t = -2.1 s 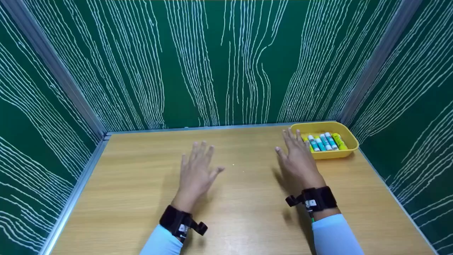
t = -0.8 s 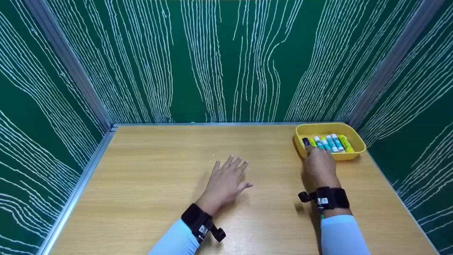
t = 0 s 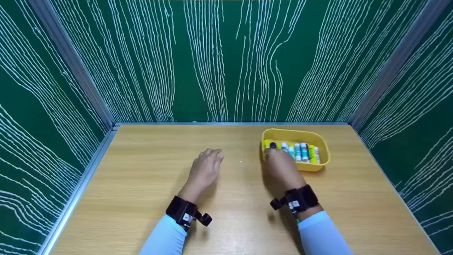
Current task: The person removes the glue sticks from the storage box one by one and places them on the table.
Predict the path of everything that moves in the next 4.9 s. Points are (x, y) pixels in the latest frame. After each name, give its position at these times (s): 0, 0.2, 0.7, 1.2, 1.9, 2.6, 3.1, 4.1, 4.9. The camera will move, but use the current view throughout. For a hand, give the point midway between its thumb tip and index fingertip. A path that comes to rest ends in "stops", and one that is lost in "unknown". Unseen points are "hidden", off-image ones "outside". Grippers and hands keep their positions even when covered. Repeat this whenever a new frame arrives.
yellow plastic storage box: (296, 149) (284, 151) (250, 157) (239, 161) (237, 163) stops
teal and white glue stick: (285, 148) (285, 148) (285, 148) (285, 148) (285, 148) (285, 148) (285, 148) hidden (229, 164)
left hand: (232, 151) (227, 150) (220, 150) (216, 150) (214, 150) stops
right hand: (275, 157) (261, 158) (228, 169) (215, 174) (230, 166) (260, 160) (242, 159) (231, 166) (237, 161)

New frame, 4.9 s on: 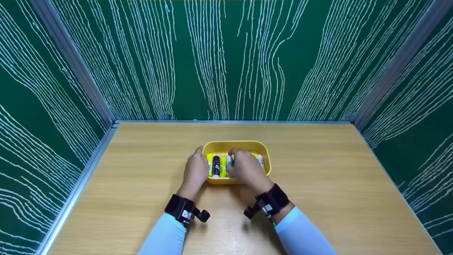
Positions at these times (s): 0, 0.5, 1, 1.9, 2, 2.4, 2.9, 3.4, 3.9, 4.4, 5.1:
teal and white glue stick: (229, 163) (251, 156) (273, 154) (270, 169) (271, 169) hidden hidden hidden hidden hidden hidden
right hand: (237, 160) (257, 150) (281, 147) (278, 161) (277, 160) (276, 160) (277, 160) (280, 149) (256, 150) (240, 159) (239, 163)

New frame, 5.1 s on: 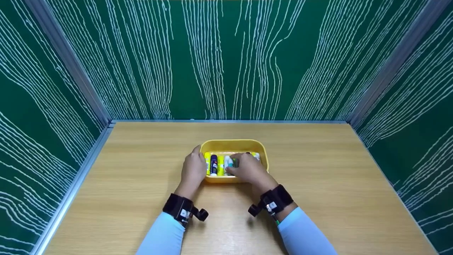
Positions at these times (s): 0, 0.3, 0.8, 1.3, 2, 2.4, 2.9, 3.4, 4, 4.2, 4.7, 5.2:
teal and white glue stick: (231, 165) (231, 165) (231, 165) (229, 164) (228, 163) (236, 157) (248, 151) (264, 151) (275, 153) (275, 158) (271, 164) (270, 165)
right hand: (236, 162) (236, 163) (237, 163) (234, 163) (234, 161) (242, 154) (255, 147) (272, 144) (283, 146) (282, 151) (278, 158) (276, 159)

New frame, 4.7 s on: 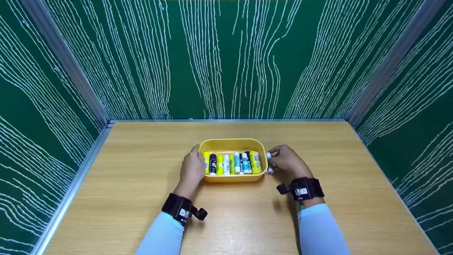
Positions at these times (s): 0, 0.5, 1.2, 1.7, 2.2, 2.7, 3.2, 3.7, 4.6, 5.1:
teal and white glue stick: (237, 162) (237, 162) (237, 162) (237, 162) (237, 162) (237, 162) (236, 160) (236, 160) (237, 158) (241, 153)
right hand: (277, 156) (275, 157) (278, 152) (268, 145) (248, 151) (242, 154) (242, 156) (243, 157) (243, 155) (248, 148)

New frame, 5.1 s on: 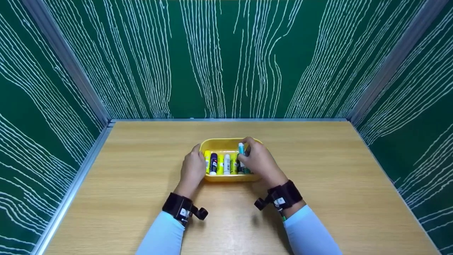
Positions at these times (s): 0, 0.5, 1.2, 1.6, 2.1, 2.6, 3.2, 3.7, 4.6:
teal and white glue stick: (241, 152) (251, 146) (274, 144) (279, 151) (277, 158) stops
right hand: (249, 148) (259, 141) (282, 138) (286, 145) (284, 153) (281, 156) (283, 155) (285, 153) (287, 150)

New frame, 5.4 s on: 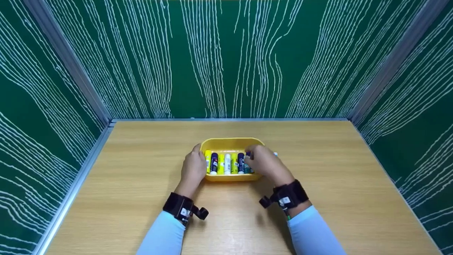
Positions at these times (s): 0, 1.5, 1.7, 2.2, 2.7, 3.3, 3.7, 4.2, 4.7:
teal and white glue stick: (246, 165) (245, 162) (245, 162) (243, 160) (244, 159) (248, 155) (252, 153) (262, 149) (280, 148)
right hand: (253, 155) (249, 159) (249, 158) (249, 160) (249, 156) (254, 151) (258, 148) (268, 143) (287, 141)

